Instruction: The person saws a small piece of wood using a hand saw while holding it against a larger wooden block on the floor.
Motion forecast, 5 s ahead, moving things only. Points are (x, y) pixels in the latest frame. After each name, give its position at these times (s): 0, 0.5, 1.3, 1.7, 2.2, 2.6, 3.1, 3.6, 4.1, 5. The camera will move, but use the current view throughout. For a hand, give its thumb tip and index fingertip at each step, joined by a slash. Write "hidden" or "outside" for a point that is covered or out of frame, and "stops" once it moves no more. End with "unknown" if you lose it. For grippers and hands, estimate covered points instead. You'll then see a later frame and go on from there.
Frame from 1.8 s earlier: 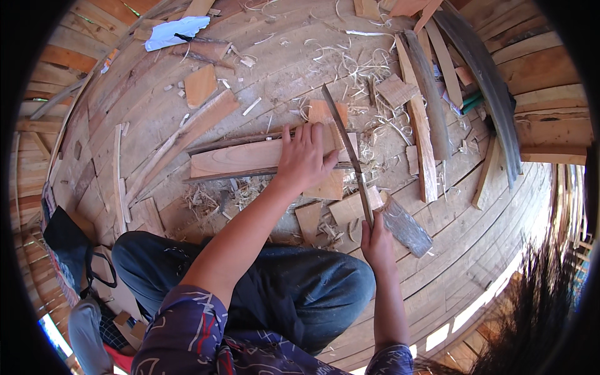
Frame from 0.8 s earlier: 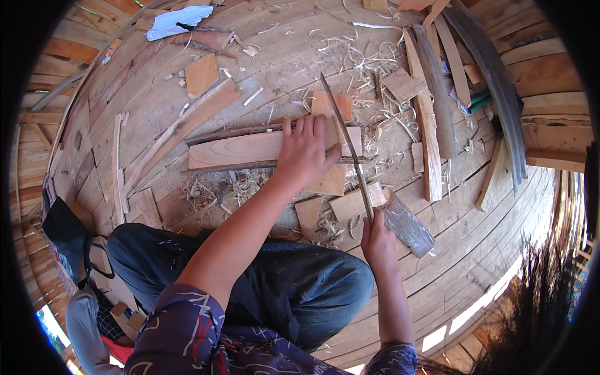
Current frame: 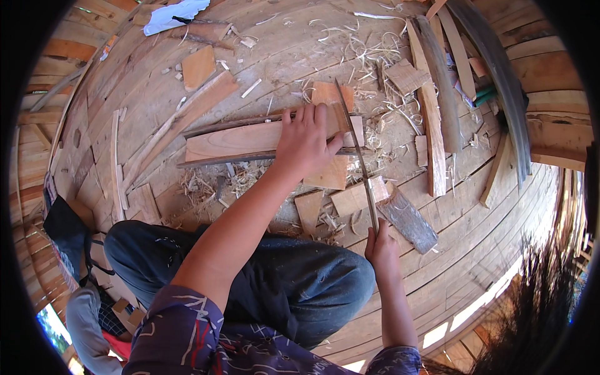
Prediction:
hand saw with long handle: (364, 172) (360, 155) (365, 173) (358, 149) (362, 161) (368, 179) (362, 151) (363, 153) (380, 168) (373, 143)
right hand: (371, 230)/(378, 221) (367, 215)/(373, 206) (373, 230)/(379, 222) (368, 206)/(374, 197) (371, 219)/(377, 212) (375, 242)/(381, 234) (374, 210)/(379, 204) (375, 210)/(381, 203) (384, 229)/(389, 223) (371, 207)/(377, 199)

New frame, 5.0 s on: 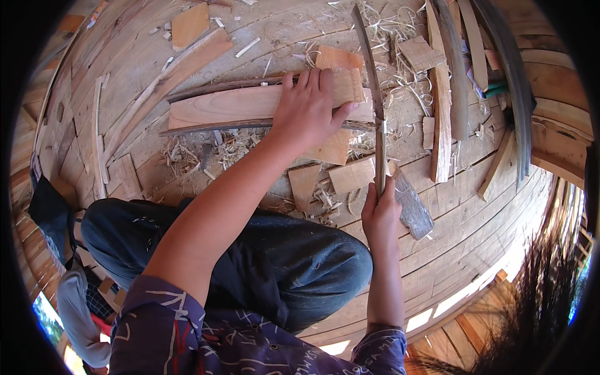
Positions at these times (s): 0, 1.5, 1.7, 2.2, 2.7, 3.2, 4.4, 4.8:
hand saw with long handle: (381, 117) (370, 127) (378, 148) (378, 130) (376, 120) (378, 157) (384, 172) (379, 125)
right hand: (372, 186)/(380, 178) (371, 196)/(377, 188) (376, 213)/(382, 206) (379, 195)/(383, 190) (376, 189)/(382, 182) (379, 217)/(384, 210) (381, 229)/(387, 222) (382, 195)/(386, 188)

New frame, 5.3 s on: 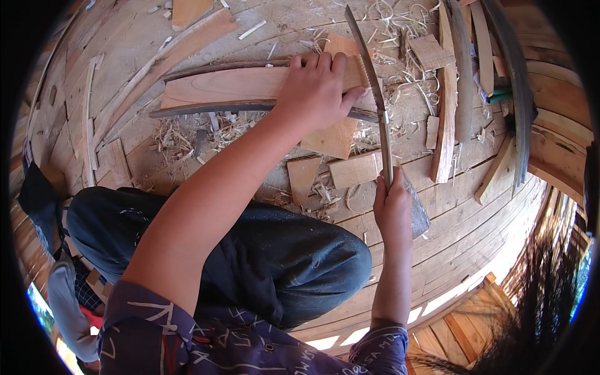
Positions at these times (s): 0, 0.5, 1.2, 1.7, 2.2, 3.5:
hand saw with long handle: (382, 110) (386, 154) (389, 148) (395, 177) (392, 146) (392, 136)
right hand: (381, 182)/(386, 178) (380, 218)/(385, 212) (381, 210)/(386, 203) (382, 233)/(384, 228) (386, 212)/(389, 208) (388, 205)/(392, 199)

